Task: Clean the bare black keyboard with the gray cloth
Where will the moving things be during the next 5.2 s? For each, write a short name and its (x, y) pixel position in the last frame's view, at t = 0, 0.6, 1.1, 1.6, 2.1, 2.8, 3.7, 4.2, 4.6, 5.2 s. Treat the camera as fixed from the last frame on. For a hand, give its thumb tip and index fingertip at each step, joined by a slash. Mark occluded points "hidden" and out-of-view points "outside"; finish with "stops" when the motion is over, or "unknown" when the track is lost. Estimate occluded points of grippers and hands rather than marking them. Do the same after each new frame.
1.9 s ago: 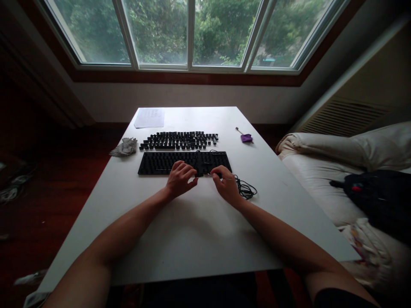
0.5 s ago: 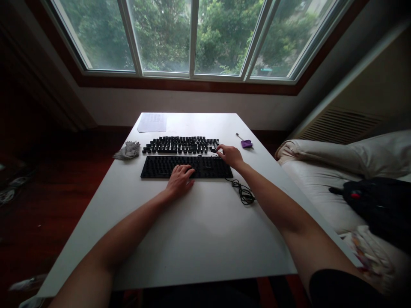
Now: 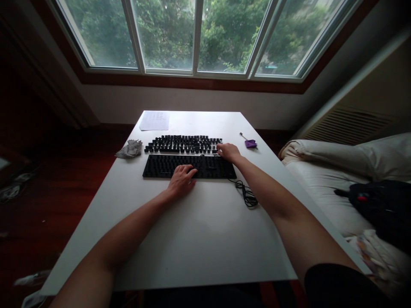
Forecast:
wire keycap puller with black handle: hidden hidden (229, 157) (246, 159) (235, 162) (242, 161) (242, 163) (242, 166) (251, 164) (223, 172)
black keycap: hidden hidden hidden hidden hidden (236, 173) (236, 173) (237, 173) (243, 169) (209, 176)
right hand: (218, 152)/(218, 150) (218, 152)/(217, 148) (226, 157)/(224, 156) (239, 160)/(238, 157) (240, 158)/(238, 158) (238, 164)/(236, 164) (237, 167)/(237, 168) (240, 171)/(239, 170) (248, 168)/(244, 168) (219, 177)/(215, 174)

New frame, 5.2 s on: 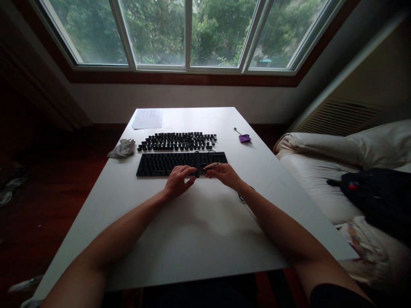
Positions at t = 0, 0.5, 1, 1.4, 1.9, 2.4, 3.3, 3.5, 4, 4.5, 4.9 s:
wire keycap puller with black handle: (209, 167) (207, 169) (213, 173) (253, 155) (248, 152) (251, 146) stops
black keycap: (200, 172) (199, 174) (191, 171) (190, 171) (190, 171) (191, 170) (190, 170) (203, 154) (215, 145) stops
left hand: (194, 178)/(197, 172) (194, 177)/(199, 174) (190, 173)/(192, 168) (189, 174)/(190, 169) (189, 174)/(190, 170) (189, 174)/(192, 170) (189, 173)/(189, 169) (187, 173)/(188, 169) (188, 177)/(191, 170) stops
right hand: (208, 172)/(205, 169) (205, 172)/(204, 171) (212, 164)/(213, 169) (249, 158)/(252, 155) (253, 157)/(250, 155) (257, 151)/(254, 146) (193, 172)/(191, 170) (204, 156)/(203, 154) (217, 148)/(217, 146) stops

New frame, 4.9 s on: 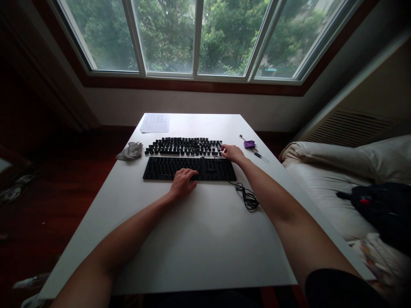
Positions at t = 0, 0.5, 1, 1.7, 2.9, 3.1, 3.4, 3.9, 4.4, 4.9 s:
gray cloth: (131, 151) (127, 151) (146, 153) (184, 156) (206, 165) (205, 167) (204, 165) (203, 168) (199, 167) (204, 177)
left hand: (196, 182)/(199, 175) (150, 153)/(148, 149) unknown
right hand: (223, 154)/(223, 152) (235, 155)/(235, 154) (226, 153)/(226, 149) (200, 160)/(187, 166) (219, 153)/(211, 149) (218, 153)/(210, 149) (212, 159)/(211, 151) (211, 159)/(214, 148) (210, 164)/(210, 161) (205, 163)/(205, 162)

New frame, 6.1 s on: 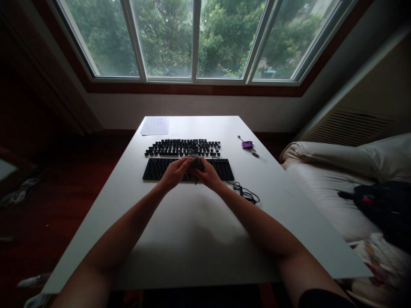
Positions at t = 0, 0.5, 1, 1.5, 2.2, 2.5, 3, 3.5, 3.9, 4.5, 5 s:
gray cloth: (195, 167) (196, 173) (197, 172) (183, 157) (148, 160) (153, 161) (186, 163) (217, 165) (217, 162) (235, 162) (217, 162)
left hand: (190, 162)/(195, 161) (189, 165)/(187, 166) (191, 166)/(190, 166) (156, 174)/(156, 168) (157, 180)/(156, 169) stops
right hand: (191, 169)/(191, 163) (193, 166)/(192, 163) (192, 169)/(192, 165) (182, 161)/(181, 159) (149, 161)/(149, 159) (156, 162)/(154, 161) (191, 163)/(185, 164) (223, 164)/(215, 165) (222, 162)/(217, 163) (236, 163)/(232, 162) (222, 161)/(216, 161)

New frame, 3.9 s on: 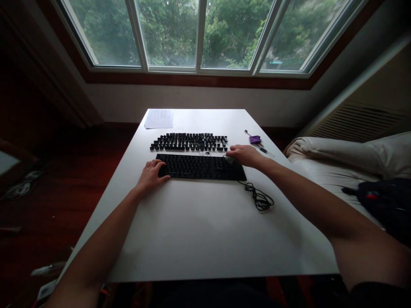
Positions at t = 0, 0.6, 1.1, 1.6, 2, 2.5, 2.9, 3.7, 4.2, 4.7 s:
gray cloth: (230, 158) (249, 158) (229, 158) (238, 162) (241, 164) (245, 160) (238, 162) (247, 159) (218, 159) (217, 159)
right hand: (235, 158)/(229, 159) (251, 159)/(245, 158) (235, 157)/(229, 157) (244, 163)/(234, 160) (246, 164)/(237, 164) (250, 163)/(242, 161) (240, 165)/(236, 161) (248, 162)/(244, 161) (222, 163)/(218, 162) (220, 163)/(216, 163)

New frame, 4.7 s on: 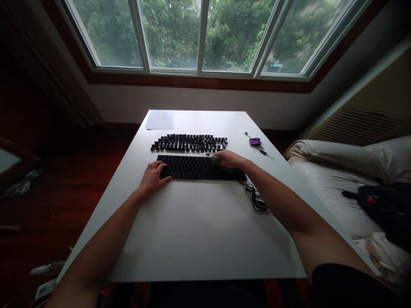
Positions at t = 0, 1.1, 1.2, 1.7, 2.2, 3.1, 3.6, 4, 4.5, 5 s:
gray cloth: (216, 160) (184, 159) (177, 160) (168, 159) (152, 160) (163, 162) (165, 164) (184, 163) (184, 166) (199, 164)
left hand: (170, 177)/(168, 166) (167, 176)/(165, 165) (167, 175)/(165, 164) (157, 168)/(154, 161) unknown
right hand: (219, 164)/(215, 163) (187, 163)/(185, 161) (178, 163)/(177, 161) (171, 163)/(169, 159) (153, 163)/(153, 161) (167, 165)/(165, 163) (171, 165)/(168, 163) (190, 166)/(186, 164) (188, 170)/(187, 167) (202, 169)/(201, 166)

